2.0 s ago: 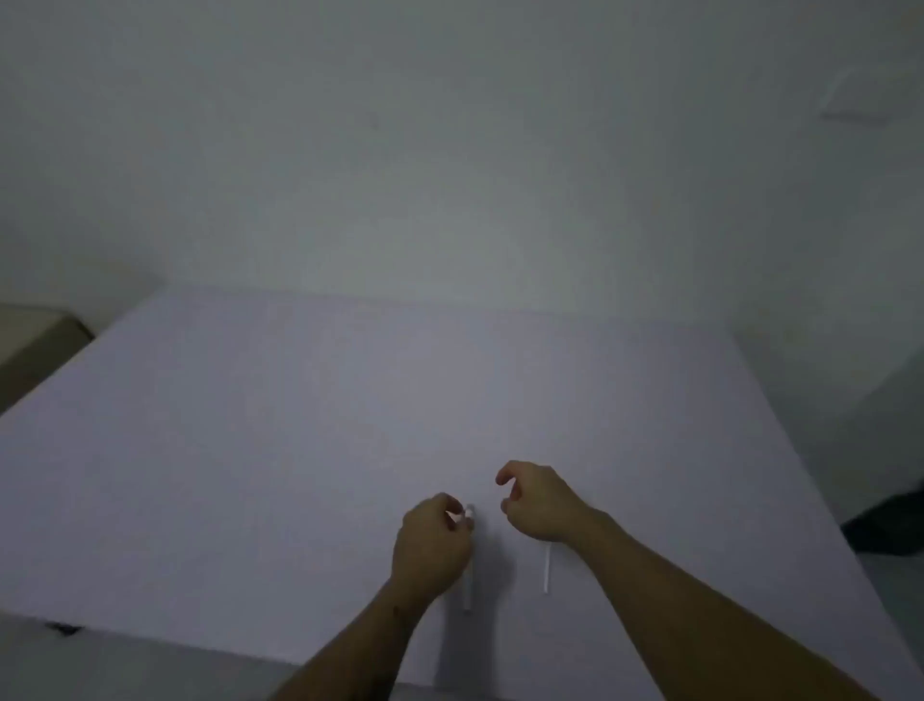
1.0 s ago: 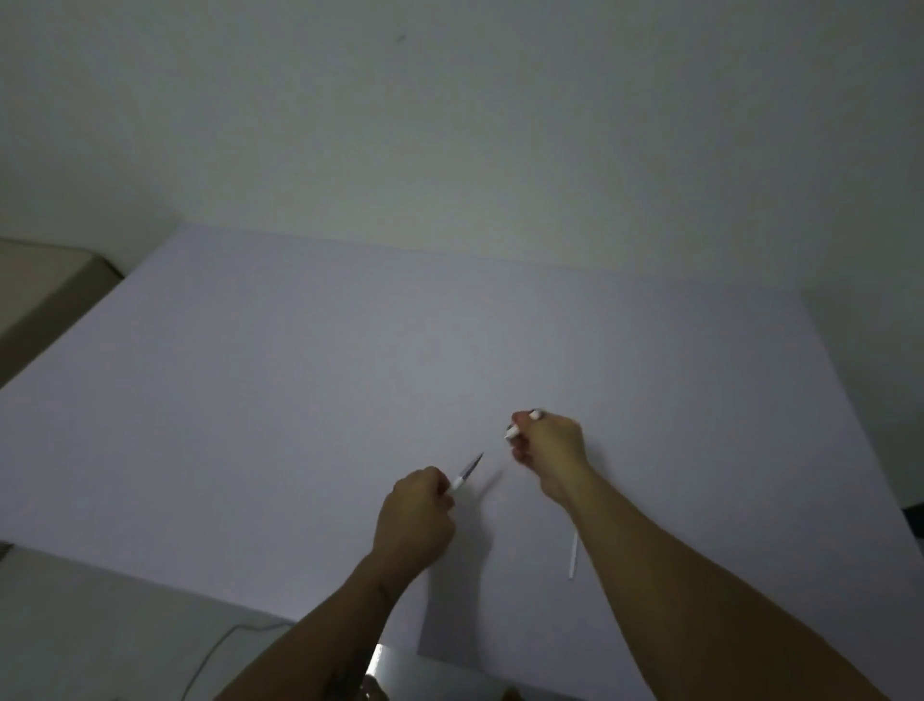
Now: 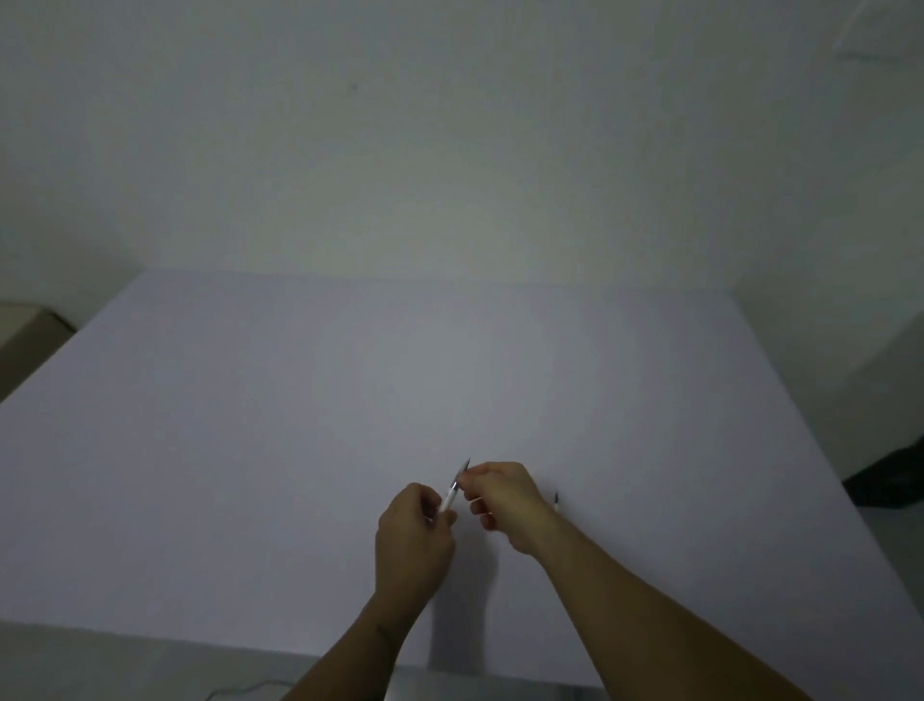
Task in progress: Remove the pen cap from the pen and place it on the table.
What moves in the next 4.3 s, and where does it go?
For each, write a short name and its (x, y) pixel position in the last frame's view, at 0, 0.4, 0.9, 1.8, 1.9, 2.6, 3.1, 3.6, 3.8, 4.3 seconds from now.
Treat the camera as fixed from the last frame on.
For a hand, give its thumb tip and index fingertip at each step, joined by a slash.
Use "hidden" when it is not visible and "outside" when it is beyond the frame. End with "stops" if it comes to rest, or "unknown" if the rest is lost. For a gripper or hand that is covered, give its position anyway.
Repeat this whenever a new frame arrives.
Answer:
white pen barrel: (446, 503) (433, 468) (377, 458) (369, 449) (370, 450) (364, 455) (359, 457) stops
silver pen tip section: (461, 476) (455, 444) (406, 443) (400, 435) (400, 437) (395, 441) stops
left hand: (453, 513)/(443, 510) (427, 476)/(435, 477) (381, 463)/(384, 467) (370, 453)/(374, 456) (369, 455)/(374, 458) (363, 461)/(366, 463) stops
right hand: (459, 483)/(455, 486) (460, 449)/(442, 443) (407, 433)/(405, 438) (404, 435)/(392, 429) (399, 431)/(396, 439) (400, 437)/(397, 437) (390, 438)/(386, 447) (392, 438)/(393, 430) (395, 432)/(391, 441) (394, 445)/(392, 452)

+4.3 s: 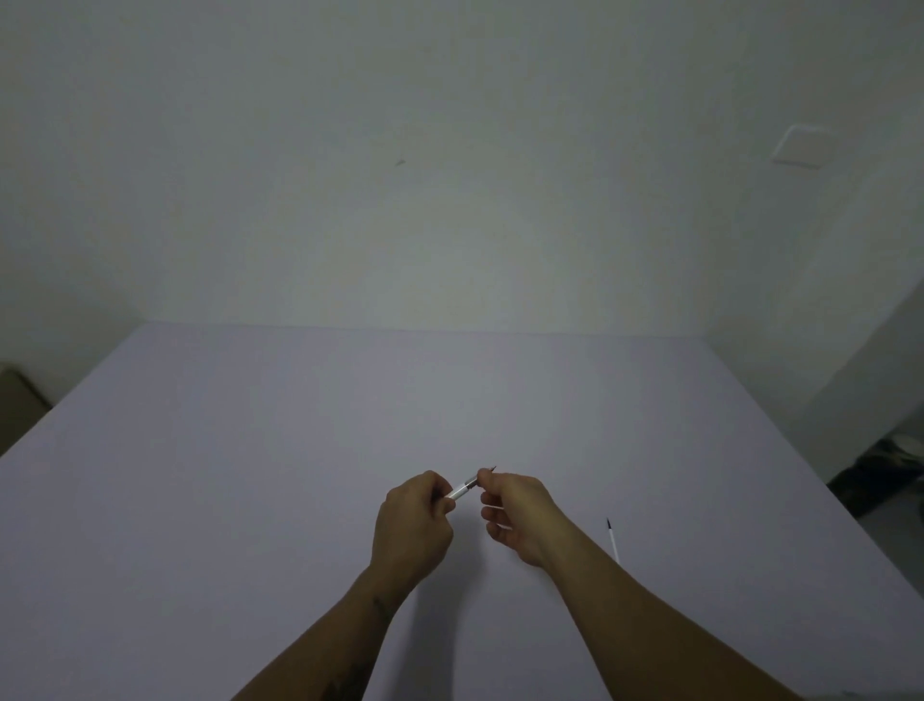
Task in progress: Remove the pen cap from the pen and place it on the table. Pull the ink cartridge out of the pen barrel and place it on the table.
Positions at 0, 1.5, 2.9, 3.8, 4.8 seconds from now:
white pen barrel: (456, 493) (459, 505) (447, 499) (449, 526) (469, 540)
silver pen tip section: (476, 480) (481, 491) (516, 449) (484, 538) (478, 537)
black and yellow ink cartridge: hidden hidden (465, 479) (462, 496) (520, 534)
left hand: (444, 500)/(450, 502) (446, 513)/(453, 513) (436, 507)/(439, 511) (449, 535)/(444, 533) (464, 548)/(467, 547)
right hand: (481, 479)/(477, 487) (483, 503)/(475, 492) (517, 456)/(504, 445) (487, 523)/(477, 516) (508, 529)/(519, 525)

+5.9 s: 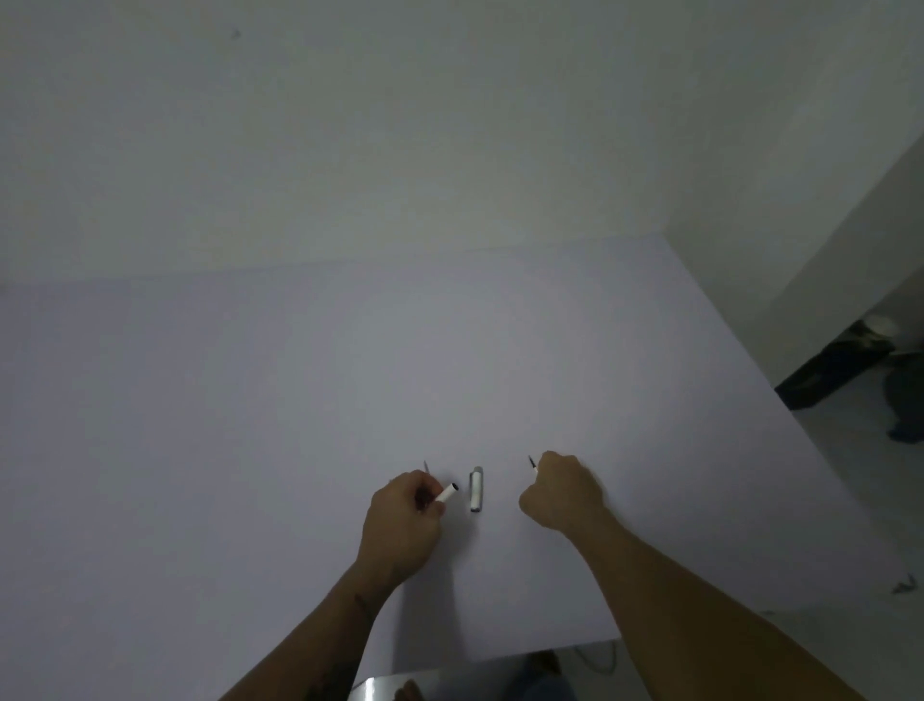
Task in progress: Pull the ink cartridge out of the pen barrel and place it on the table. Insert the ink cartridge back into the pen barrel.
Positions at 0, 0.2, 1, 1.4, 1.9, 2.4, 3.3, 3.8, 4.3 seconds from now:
white pen barrel: (445, 494) (443, 506) (384, 509) (332, 505) (307, 514) (319, 510) (326, 496) (331, 496) (325, 489)
silver pen tip section: (386, 499) (386, 499) (386, 499) (386, 499) (367, 479) (344, 455) (347, 478) (356, 477) (351, 471)
white ink cartridge with black tip: (536, 470) (542, 478) (399, 463) (338, 472) (314, 488) (330, 484) hidden hidden hidden
left hand: (439, 503)/(440, 499) (437, 513)/(438, 510) (382, 514)/(382, 516) (327, 515)/(328, 516) (304, 528)/(301, 529) (318, 522)/(314, 522) (321, 507)/(321, 501) (323, 506)/(324, 503) (317, 500)/(316, 496)
right hand: (538, 493)/(541, 484) (543, 494)/(553, 492) (400, 473)/(394, 477) (398, 485)/(405, 467) (373, 486)/(380, 496) (348, 450)/(341, 449) (353, 477)/(345, 480) (359, 480)/(351, 472) (353, 473)/(352, 454)

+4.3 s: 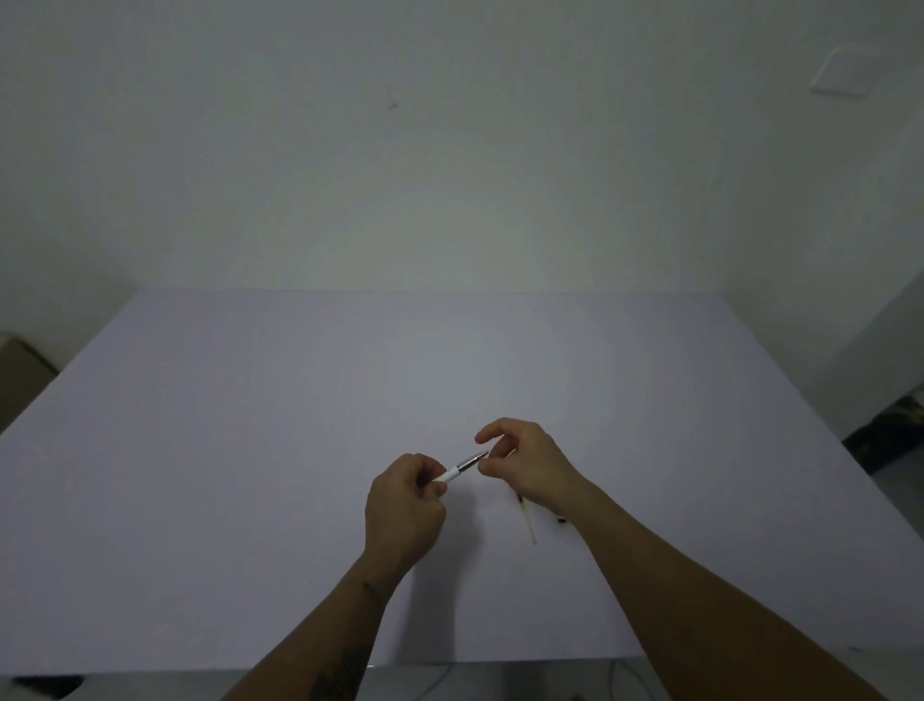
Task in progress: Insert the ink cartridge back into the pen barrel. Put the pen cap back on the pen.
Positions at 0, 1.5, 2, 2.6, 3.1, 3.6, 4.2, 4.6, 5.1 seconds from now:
white pen barrel: (446, 476) (454, 478) (451, 481) (450, 479) (453, 478) (457, 480) (452, 478) (452, 500) (457, 508)
white pen cap: (562, 519) (562, 519) (562, 519) (562, 519) (562, 519) (562, 519) (562, 519) (545, 492) (526, 461)
silver pen tip section: (472, 461) (474, 468) (477, 469) (475, 468) (473, 472) (476, 473) (475, 463) (461, 477) (468, 485)
left hand: (435, 487)/(442, 480) (442, 488)/(450, 481) (441, 492)/(446, 483) (441, 488)/(446, 479) (443, 487)/(449, 477) (445, 489)/(452, 480) (436, 486)/(446, 482) (446, 508)/(452, 509) (450, 519)/(457, 519)
right hand: (479, 461)/(477, 445) (482, 459)/(484, 466) (483, 472)/(479, 466) (472, 467)/(475, 458) (476, 452)/(488, 483) (484, 466)/(480, 473) (507, 438)/(510, 464) (533, 494)/(537, 491) (541, 491)/(550, 471)

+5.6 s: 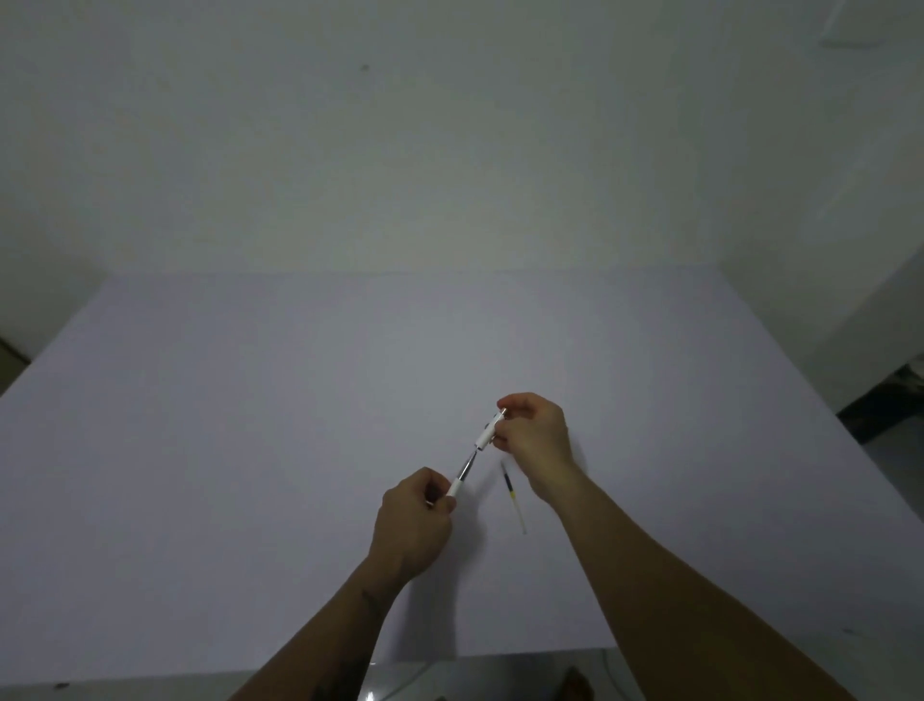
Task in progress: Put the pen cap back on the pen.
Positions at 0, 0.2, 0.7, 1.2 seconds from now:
white pen barrel: (453, 490) (455, 488) (478, 455) (562, 499)
white pen cap: (491, 428) (486, 440) (501, 430) (555, 433)
left hand: (450, 497)/(452, 496) (452, 496)/(452, 497) (473, 464)/(474, 461) (486, 501)/(463, 460)
right hand: (503, 431)/(495, 409) (497, 441)/(490, 418) (498, 425)/(506, 414) (554, 449)/(547, 444)

